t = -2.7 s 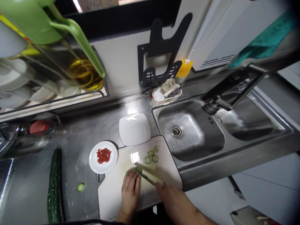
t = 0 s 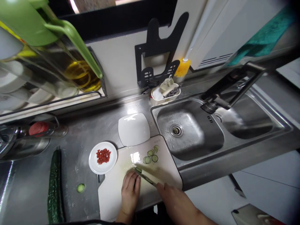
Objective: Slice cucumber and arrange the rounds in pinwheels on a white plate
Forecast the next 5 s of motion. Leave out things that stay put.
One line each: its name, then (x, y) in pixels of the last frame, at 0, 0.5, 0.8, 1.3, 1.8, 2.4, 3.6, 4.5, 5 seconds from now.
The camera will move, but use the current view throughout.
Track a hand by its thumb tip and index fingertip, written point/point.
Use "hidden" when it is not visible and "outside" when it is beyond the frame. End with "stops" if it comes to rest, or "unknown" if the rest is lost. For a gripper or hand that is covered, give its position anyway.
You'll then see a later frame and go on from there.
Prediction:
kitchen knife: (149, 179) (145, 175) (144, 173) (141, 172) (143, 169) (149, 180) (146, 177) (143, 173) (142, 171)
short cut cucumber piece: (136, 176) (136, 176) (136, 176) (136, 177) (136, 176) (135, 177) (135, 176) (136, 177) (129, 183)
left hand: (137, 179)/(138, 174) (137, 179)/(139, 174) (137, 178)/(139, 174) (138, 178)/(139, 173) (137, 178)/(139, 173) (137, 179)/(138, 174) (137, 179)/(139, 175) (138, 178)/(139, 174) (130, 183)/(129, 176)
right hand: (169, 193)/(159, 191) (164, 189)/(157, 189) (162, 188)/(155, 188) (156, 183)/(151, 181) (162, 184)/(154, 182) (172, 195)/(160, 191) (165, 190)/(156, 190) unknown

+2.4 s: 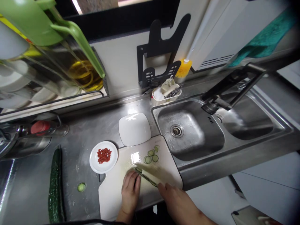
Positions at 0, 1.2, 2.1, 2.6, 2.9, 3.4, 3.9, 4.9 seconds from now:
kitchen knife: (150, 179) (146, 176) (144, 172) (142, 170) (146, 174) (147, 179) (158, 175) (168, 187)
short cut cucumber piece: (136, 176) (136, 176) (136, 176) (130, 182) (99, 188) (103, 187) (100, 196) (100, 196)
left hand: (137, 178)/(139, 173) (138, 178)/(139, 174) (138, 178)/(140, 173) (130, 182)/(130, 176) (102, 185)/(99, 181) (108, 189)/(104, 180) (157, 193)/(162, 181) (142, 174)/(150, 169)
right hand: (173, 194)/(160, 191) (165, 190)/(157, 189) unknown

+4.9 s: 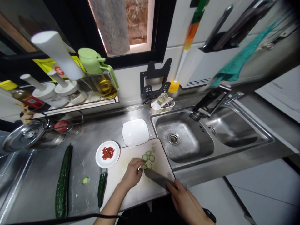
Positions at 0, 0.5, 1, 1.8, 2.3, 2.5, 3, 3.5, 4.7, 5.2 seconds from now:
kitchen knife: (161, 180) (155, 179) (148, 177) (145, 176) (152, 183) (152, 182) (154, 183) (154, 183) (147, 177) (146, 177)
thin cucumber round: (144, 167) (135, 169) (133, 168) (133, 169) (124, 167) stops
thin cucumber round: hidden hidden hidden hidden hidden (144, 158) (144, 158) (145, 159) (135, 168) (136, 168)
left hand: (140, 168)/(146, 164) (134, 168)/(136, 167) (129, 169)/(132, 169) (129, 169)/(131, 168) (121, 168)/(122, 168) (118, 169)/(119, 167) (142, 160)/(144, 153) (143, 159)/(146, 157) (131, 169)/(134, 168) (131, 168)/(133, 168)
right hand: (176, 195)/(165, 184) (171, 192)/(162, 187) (163, 191)/(156, 188) (157, 191)/(149, 183) (172, 199)/(160, 191) (171, 198)/(160, 191) (172, 198)/(161, 191) (172, 197)/(161, 191) (161, 190)/(153, 184) (160, 191)/(152, 184)

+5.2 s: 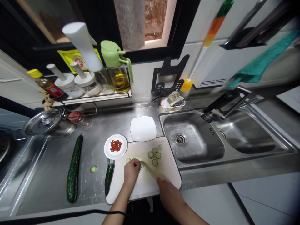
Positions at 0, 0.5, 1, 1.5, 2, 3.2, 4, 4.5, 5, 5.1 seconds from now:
kitchen knife: (153, 173) (156, 176) (158, 177) (159, 178) (160, 179) (154, 171) (157, 177) stops
thin cucumber round: (142, 164) (142, 163) (129, 161) (128, 161) (128, 161) (128, 161) (128, 161) hidden hidden hidden
thin cucumber round: (151, 154) (151, 154) (151, 154) (151, 154) (152, 155) (142, 161) (142, 161) (129, 161) stops
left hand: (138, 163)/(140, 163) (138, 163)/(140, 164) (125, 162)/(126, 161) (144, 157)/(144, 152) (149, 156)/(151, 154) (138, 161)/(141, 163) (138, 161)/(140, 165) (125, 163)/(126, 163) (143, 157)/(144, 152) (148, 157)/(149, 152)
right hand: (167, 188)/(158, 180) (172, 194)/(163, 185) unknown

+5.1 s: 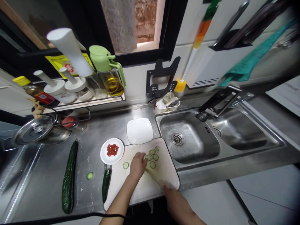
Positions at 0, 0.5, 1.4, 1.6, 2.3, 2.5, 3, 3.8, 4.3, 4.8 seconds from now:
kitchen knife: (157, 179) (157, 180) (151, 175) (150, 175) (149, 174) (152, 176) (154, 178) stops
thin cucumber round: (149, 157) (149, 158) (139, 165) (140, 165) (140, 165) (140, 166) (126, 165) stops
thin cucumber round: hidden hidden (148, 158) (148, 158) (148, 158) (148, 158) (148, 158) (149, 158) (148, 159) (140, 164)
left hand: (145, 159)/(146, 154) (147, 159)/(150, 158) (135, 165)/(138, 166) (135, 165)/(138, 166) (135, 164)/(138, 165) (136, 165)/(138, 167) (123, 165)/(124, 166) (145, 159)/(146, 157) (146, 159)/(147, 157) (137, 164)/(139, 165)
right hand: (173, 196)/(164, 188) (173, 197)/(164, 189) (165, 191)/(156, 182) (163, 189)/(156, 181) (162, 190)/(155, 182) (165, 193)/(157, 185) (170, 195)/(161, 186) stops

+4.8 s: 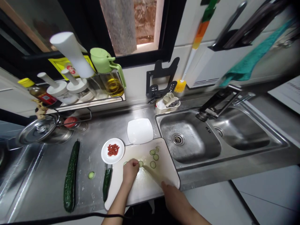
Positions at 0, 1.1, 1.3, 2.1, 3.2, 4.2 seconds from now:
kitchen knife: (156, 177) (150, 173) (154, 175) (156, 179) (156, 181) (151, 171)
thin cucumber round: (140, 164) (140, 164) (140, 164) (126, 165) stops
thin cucumber round: (153, 164) (153, 164) (153, 164) (153, 164) (153, 164) (141, 163)
left hand: (137, 164)/(139, 165) (136, 164)/(138, 165) (137, 164)/(138, 165) (122, 167)/(121, 165) (149, 164)/(151, 162) (137, 162)/(139, 163)
right hand: (171, 194)/(162, 187) (163, 187)/(156, 181) (169, 193)/(160, 184) (171, 196)/(163, 187) (170, 194)/(163, 190) (163, 185)/(155, 176)

